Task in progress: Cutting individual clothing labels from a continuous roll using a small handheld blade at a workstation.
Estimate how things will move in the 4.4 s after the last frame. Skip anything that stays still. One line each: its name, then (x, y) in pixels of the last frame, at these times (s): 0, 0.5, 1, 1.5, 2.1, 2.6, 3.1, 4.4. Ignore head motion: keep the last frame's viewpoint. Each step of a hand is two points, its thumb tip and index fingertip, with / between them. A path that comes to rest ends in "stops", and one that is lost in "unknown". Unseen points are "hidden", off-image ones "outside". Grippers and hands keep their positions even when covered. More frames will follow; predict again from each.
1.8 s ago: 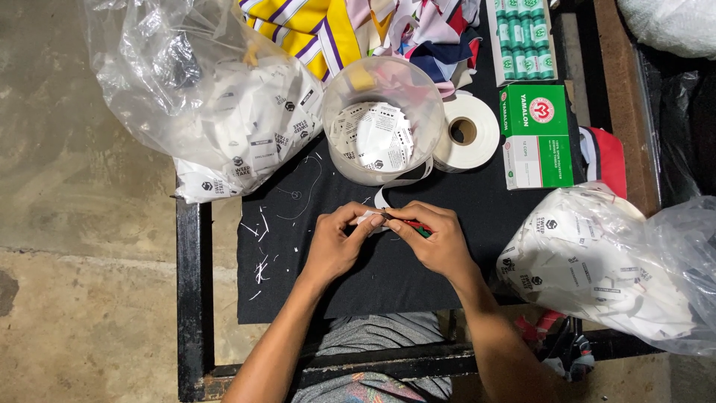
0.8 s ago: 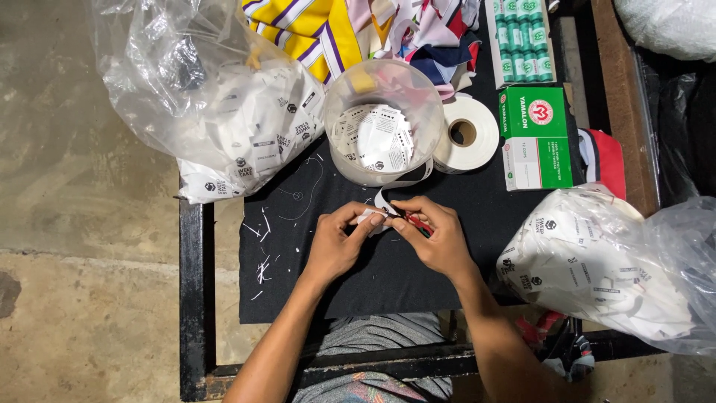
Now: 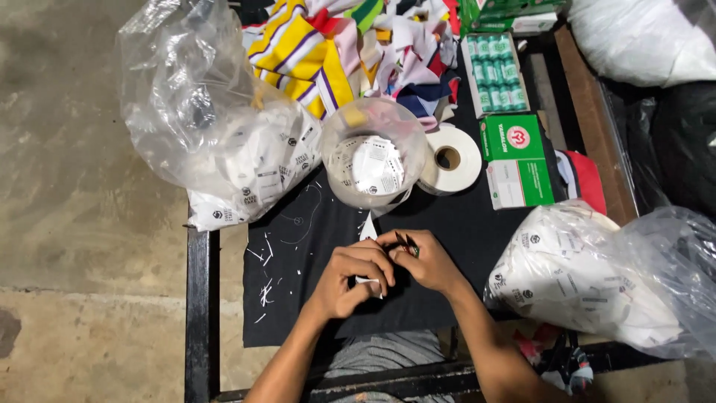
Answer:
white printed label strip: (368, 229) (382, 239) (379, 238) (373, 253) (377, 245) (369, 241) (376, 242) (379, 245)
red and green thread snips: (408, 245) (424, 240) (417, 243) (417, 252) (420, 247) (407, 239) (418, 241) (410, 241)
left hand: (381, 286)/(385, 295) (370, 239)/(365, 237) (382, 255)/(367, 247) (371, 246)/(361, 240) (382, 254)/(385, 238) (371, 254)/(372, 219) (370, 254)/(376, 223) (375, 248)/(377, 216)
right hand: (393, 251)/(373, 239) (389, 244)/(387, 228) (387, 242)/(375, 217) (393, 255)/(377, 231) (398, 247)/(389, 207) (405, 242)/(383, 237) (391, 251)/(386, 242) (386, 243)/(388, 245)

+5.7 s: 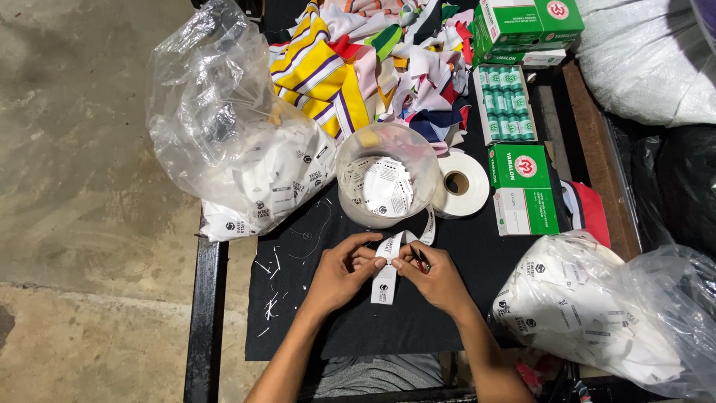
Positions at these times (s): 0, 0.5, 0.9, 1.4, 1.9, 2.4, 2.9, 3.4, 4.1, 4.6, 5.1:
red and green thread snips: (420, 261) (421, 259) (423, 261) (425, 259) (419, 261) (418, 260) (419, 265) (423, 271) (425, 269) (422, 273) (417, 276)
left hand: (384, 264)/(384, 237) (387, 274)/(392, 243) (386, 275)/(391, 245) (385, 277)/(389, 261) (385, 277)/(391, 260) (385, 276)/(391, 261) (383, 272)/(387, 261) (382, 272)/(386, 251) (379, 271)/(384, 253) stops
right hand: (396, 262)/(397, 264) (397, 257)/(399, 261) (396, 254)/(397, 259) (399, 253)/(398, 257) (399, 254)/(392, 233) (403, 254)/(393, 235) (397, 262)/(395, 266) (398, 273)/(396, 272) (410, 270)/(396, 267) (402, 277)/(390, 271) (402, 275)/(388, 274)

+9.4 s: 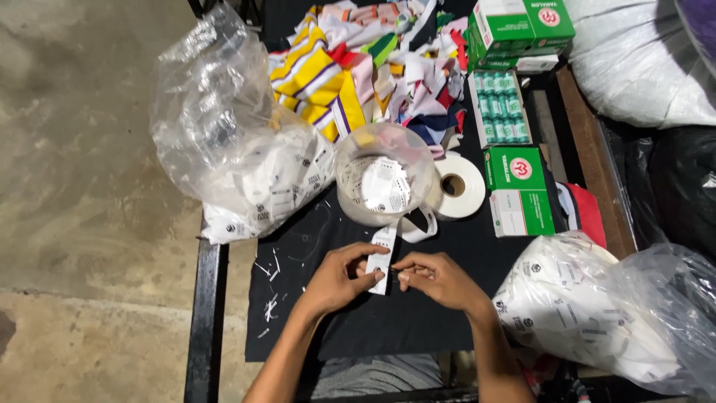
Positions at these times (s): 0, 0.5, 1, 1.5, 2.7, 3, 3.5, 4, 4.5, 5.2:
white printed label strip: (380, 259) (381, 257) (392, 250) (398, 258) (381, 263) (381, 260) (381, 252) (383, 262) stops
left hand: (381, 279)/(388, 254) (382, 282)/(388, 244) (384, 273)/(390, 259) (385, 282)/(386, 268) (383, 279)/(387, 259) (382, 274)/(388, 257) (375, 264)/(379, 246) (381, 279)/(384, 256) stops

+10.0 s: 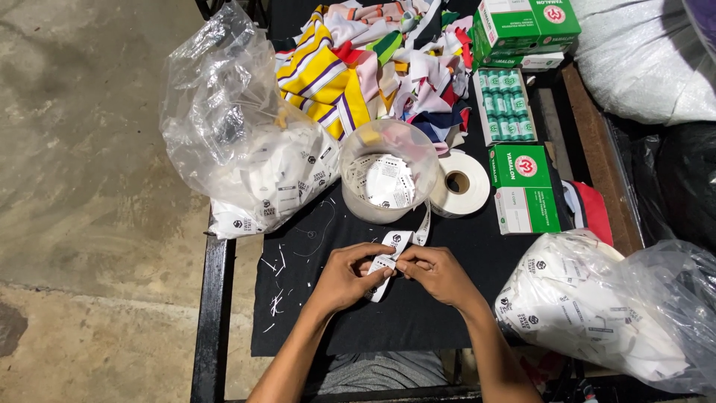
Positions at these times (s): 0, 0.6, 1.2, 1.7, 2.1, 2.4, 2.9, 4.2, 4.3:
white printed label strip: (389, 255) (390, 253) (391, 253) (390, 252) (393, 250) (396, 247) (399, 244) (395, 239) (395, 237)
red and green thread snips: (414, 264) (414, 262) (413, 262) (412, 262) (414, 264) (414, 265) (414, 266) (428, 253) (429, 251)
right hand: (398, 264)/(392, 266) (397, 262)/(391, 266) (395, 262)/(389, 263) (396, 261)/(388, 263) (396, 262)/(389, 263) (397, 264)/(389, 262) (394, 265)/(386, 263) (400, 256)/(403, 252) (401, 255)/(405, 254)

